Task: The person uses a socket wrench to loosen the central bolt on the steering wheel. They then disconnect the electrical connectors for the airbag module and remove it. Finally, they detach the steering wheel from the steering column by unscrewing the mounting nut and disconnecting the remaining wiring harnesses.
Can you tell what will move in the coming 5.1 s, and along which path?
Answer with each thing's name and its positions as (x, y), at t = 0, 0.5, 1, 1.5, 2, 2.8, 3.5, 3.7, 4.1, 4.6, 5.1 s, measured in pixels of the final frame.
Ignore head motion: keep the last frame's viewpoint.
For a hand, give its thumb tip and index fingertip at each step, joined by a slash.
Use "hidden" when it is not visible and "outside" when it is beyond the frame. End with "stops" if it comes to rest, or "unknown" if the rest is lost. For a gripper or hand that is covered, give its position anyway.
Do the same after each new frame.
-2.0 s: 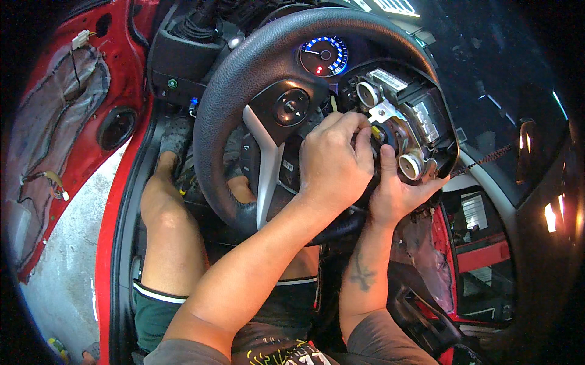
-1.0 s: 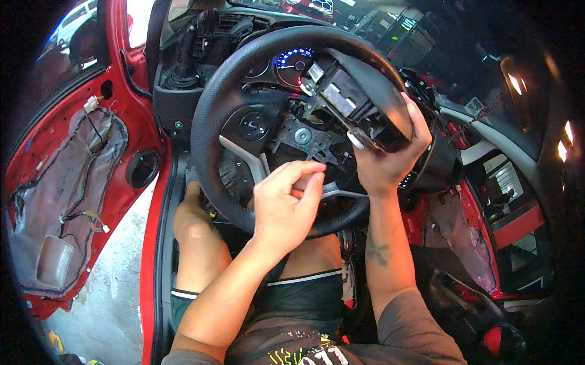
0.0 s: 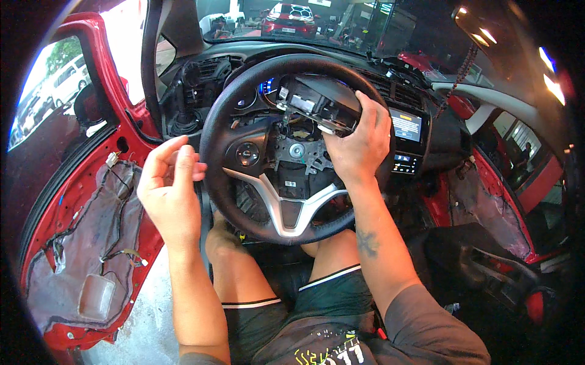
black airbag module: (320, 103) (319, 106) (314, 105) (308, 106) (306, 102) (303, 102) (302, 99) (303, 100) (309, 102) (303, 99) (308, 99)
left hand: (187, 148)/(185, 138) (284, 130)/(269, 85) (297, 129)/(273, 75) (293, 130)/(268, 76) (295, 121)/(270, 71) (291, 124)/(260, 80) (307, 120)/(262, 78) (308, 126)/(259, 84) (312, 125)/(273, 78) (314, 120)/(267, 83) (321, 121)/(276, 81)
right hand: (332, 124)/(359, 92) (334, 138)/(358, 98) (335, 134)/(354, 104) (402, 106)/(400, 100) (347, 98)/(335, 100) (341, 69)/(322, 81) (331, 90)/(317, 84) (335, 88)/(323, 82) (328, 84)/(316, 78) (329, 86)/(317, 73) (341, 65)/(313, 77)

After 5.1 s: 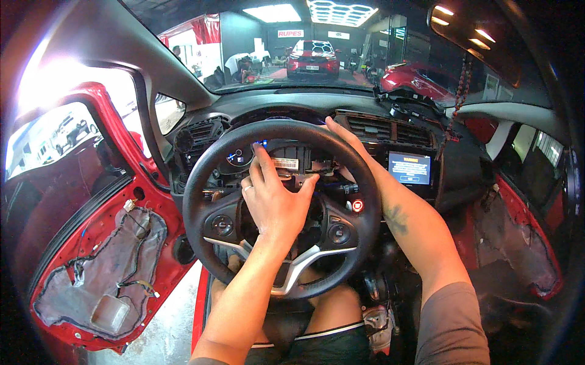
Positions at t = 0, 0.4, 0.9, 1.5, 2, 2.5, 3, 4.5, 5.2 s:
black airbag module: (294, 158) (298, 157) (292, 151) (291, 147) (283, 147) (288, 149) stops
left hand: (309, 179)/(255, 145) (311, 177)/(261, 144) (302, 161)/(258, 142) (286, 150)/(278, 140) (254, 168)/(256, 160) (277, 180)/(263, 140) (283, 172)/(264, 130) (284, 173)/(266, 139) (286, 173)/(265, 140)
right hand: (328, 115)/(304, 131) (332, 113)/(308, 132) (318, 139)/(311, 122) (308, 155)/(315, 116) (306, 167)/(303, 147) (310, 164)/(302, 119) (365, 156)/(362, 151) (368, 181)/(364, 181) (367, 180)/(365, 185)

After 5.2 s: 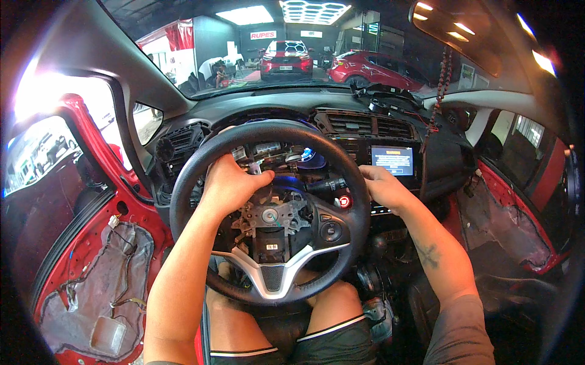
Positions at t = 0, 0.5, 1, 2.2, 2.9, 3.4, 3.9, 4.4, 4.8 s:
left hand: (269, 176)/(244, 145) (264, 175)/(243, 145) (271, 174)/(259, 150) (253, 173)/(246, 154) (251, 174)/(235, 159) (250, 172)/(234, 149) (255, 169)/(231, 140) (255, 173)/(233, 152) (256, 173)/(237, 152)
right hand: (350, 177)/(348, 181) (366, 141)/(364, 134) (282, 206)/(286, 197) (277, 161)/(294, 144) (287, 200)/(285, 190) (279, 197)/(280, 190) (273, 195)/(272, 185) (283, 199)/(283, 184) (281, 187)/(284, 183)

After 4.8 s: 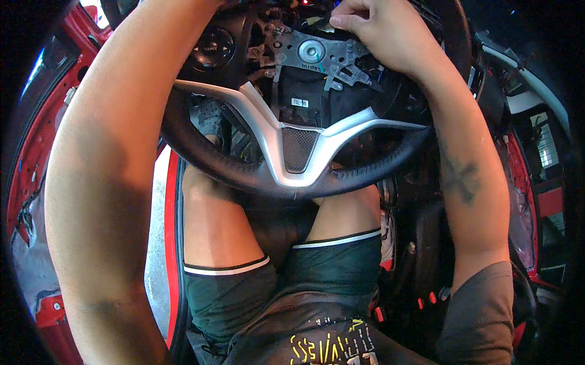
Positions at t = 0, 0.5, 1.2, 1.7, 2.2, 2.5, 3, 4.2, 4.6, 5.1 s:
left hand: outside outside outside outside outside outside outside outside outside (307, 37)/(312, 38)
right hand: (339, 20)/(342, 19) (353, 22)/(344, 17) (335, 26)/(323, 23) (343, 31)/(331, 27) (339, 26)/(335, 22) (377, 3)/outside (358, 4)/(383, 3) outside outside outside

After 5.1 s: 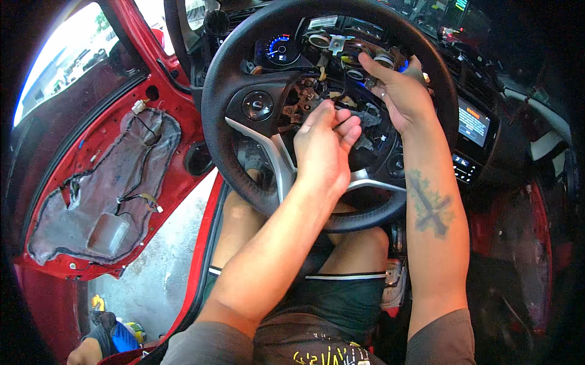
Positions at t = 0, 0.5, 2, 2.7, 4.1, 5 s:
black airbag module: (358, 47) (371, 46) (372, 47) (372, 44) (374, 39) (366, 50)
left hand: (328, 104)/(334, 102) (348, 97)/(349, 101) (378, 116)/(355, 108) (363, 132)/(337, 99) (389, 101)/(367, 87) (391, 148)/(384, 128)
right hand: (357, 59)/(377, 45) (383, 58)/(391, 49) (386, 65)/(393, 52) (386, 53)/(386, 45) (387, 60)/(389, 54) (381, 64)/(388, 51)

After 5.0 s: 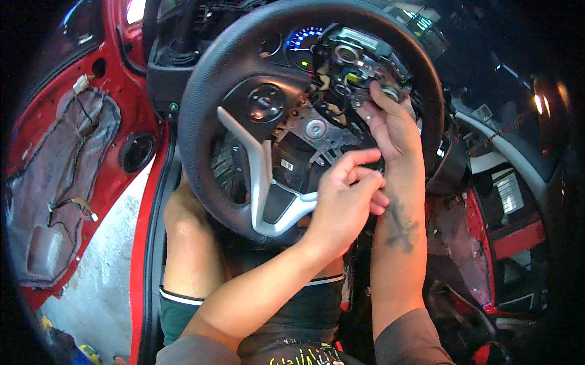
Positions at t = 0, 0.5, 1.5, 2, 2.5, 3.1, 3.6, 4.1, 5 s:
black airbag module: (362, 66) (366, 70) (361, 94) (354, 60) (350, 59) (355, 61) (358, 57) (357, 62) (361, 67)
yellow wiring harness with connector: (336, 116) (336, 116) (332, 112) (328, 112) (327, 113) (331, 114) (331, 103) (329, 107) (327, 113)
left hand: (381, 172)/(369, 148) (325, 105)/(323, 92) (325, 109)/(325, 100) (317, 114)/(329, 105) (323, 112)/(327, 104) (329, 112)/(329, 104) (329, 97)/(327, 87) (322, 114)/(312, 103) (340, 129)/(311, 109)
right hand: (375, 84)/(382, 72) (367, 77)/(374, 69) (369, 76)/(377, 69) (347, 71)/(351, 73) (348, 70)/(347, 72) (353, 70)/(353, 74) (352, 71)/(355, 69) (367, 72)/(374, 70) (367, 82)/(383, 74)

